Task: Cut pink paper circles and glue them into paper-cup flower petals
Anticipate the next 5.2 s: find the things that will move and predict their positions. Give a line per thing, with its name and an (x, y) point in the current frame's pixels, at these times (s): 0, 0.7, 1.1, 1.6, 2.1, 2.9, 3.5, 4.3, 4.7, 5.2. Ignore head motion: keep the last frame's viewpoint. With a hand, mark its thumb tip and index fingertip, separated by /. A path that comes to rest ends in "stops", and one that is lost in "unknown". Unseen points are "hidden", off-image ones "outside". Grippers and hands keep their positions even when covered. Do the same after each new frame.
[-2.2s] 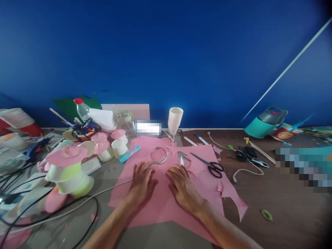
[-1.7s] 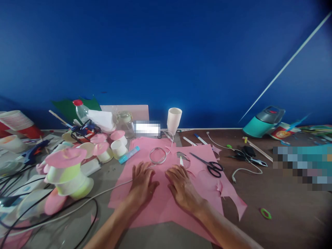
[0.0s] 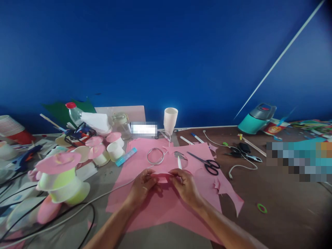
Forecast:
pink paper circles: (162, 177) (159, 179) (163, 176) (164, 181) (164, 181) (161, 185) (158, 182) (156, 180) (159, 182) (159, 183)
left hand: (161, 177)/(155, 176) (161, 182)/(159, 185) (163, 179)/(160, 191) (164, 183)/(161, 190) (164, 184)/(157, 189) (160, 189)/(163, 182) (159, 182)/(156, 183) (159, 178)/(159, 178) (159, 182)/(158, 181) (162, 183)/(156, 184)
right hand: (170, 175)/(167, 176) (167, 180)/(166, 173) (168, 179)/(166, 171) (166, 180)/(165, 172) (167, 182)/(166, 170) (164, 190)/(161, 175) (163, 185)/(162, 174) (160, 182)/(166, 187) (164, 181)/(170, 188) (164, 181)/(169, 189)

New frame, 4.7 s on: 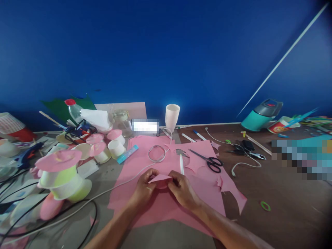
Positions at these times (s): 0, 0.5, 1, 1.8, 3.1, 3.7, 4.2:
pink paper circles: (161, 180) (161, 180) (159, 179) (164, 182) (166, 187) (165, 187) (157, 176)
left hand: (161, 180)/(160, 179) (164, 180)/(158, 181) (160, 175)/(155, 179) (157, 175)/(158, 177) (166, 181)/(159, 186) (168, 185)/(161, 188) (153, 173)/(151, 167)
right hand: (166, 179)/(172, 186) (166, 179)/(171, 187) (166, 177)/(170, 186) (180, 175)/(170, 168) (169, 173)/(168, 172) (171, 177)/(168, 173) (190, 159)/(186, 156)

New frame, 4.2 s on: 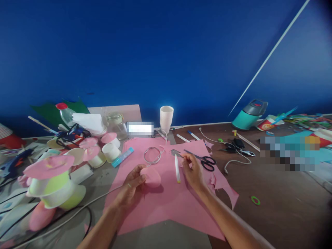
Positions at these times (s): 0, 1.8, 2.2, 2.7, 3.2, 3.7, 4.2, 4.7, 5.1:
pink paper circles: (151, 178) (148, 184) (148, 183) (145, 180) (154, 183) (156, 182) (146, 178) stops
large black scissors: (202, 160) hidden (203, 162) (174, 179) (160, 169) (161, 174) (161, 181) (158, 183) (157, 184)
left hand: (148, 175)/(146, 169) (144, 175)/(143, 171) (143, 174)/(143, 170) (140, 171)/(140, 168) (149, 174)/(148, 171) (155, 182)/(154, 173) (144, 175)/(143, 165) stops

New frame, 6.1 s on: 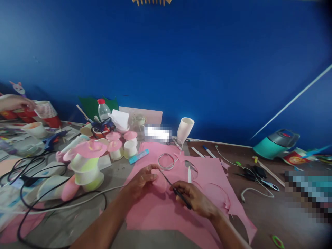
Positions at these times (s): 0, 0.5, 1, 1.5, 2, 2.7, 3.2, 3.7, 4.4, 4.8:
pink paper circles: (159, 181) (158, 182) (157, 173) (156, 172) (156, 171) (157, 171) (156, 171) (155, 171) (154, 171) (155, 167)
large black scissors: (174, 189) (177, 188) (172, 186) (170, 187) (170, 187) (170, 187) (169, 186) (169, 186) (169, 187) (175, 181)
right hand: (173, 198)/(171, 192) (175, 194)/(174, 193) (170, 193)/(167, 189) (168, 192)/(165, 187) (170, 191)/(165, 188) (170, 190)/(164, 187) (171, 191)/(164, 189) (168, 190)/(164, 189) (169, 189)/(164, 189) (172, 188)/(170, 180)

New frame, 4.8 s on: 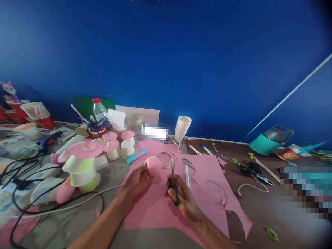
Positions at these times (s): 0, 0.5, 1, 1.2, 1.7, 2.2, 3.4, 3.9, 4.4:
pink paper circles: (153, 166) (164, 174) (166, 185) (163, 177) (157, 173) (157, 173) hidden (152, 171) (159, 170)
large black scissors: (173, 180) (180, 174) (177, 175) (177, 176) (169, 182) (169, 181) (167, 185) (168, 183) (179, 175)
left hand: (148, 162)/(149, 158) (159, 169)/(162, 167) (164, 179)/(167, 175) (160, 174)/(160, 171) (153, 166)/(154, 164) (154, 166)/(155, 166) unknown
right hand: (169, 187)/(167, 179) (172, 179)/(175, 171) (170, 182)/(173, 173) (173, 180)/(172, 175) (169, 188)/(165, 183) (168, 188)/(165, 184) (166, 188)/(162, 187) (167, 187)/(164, 185) (172, 180)/(174, 171)

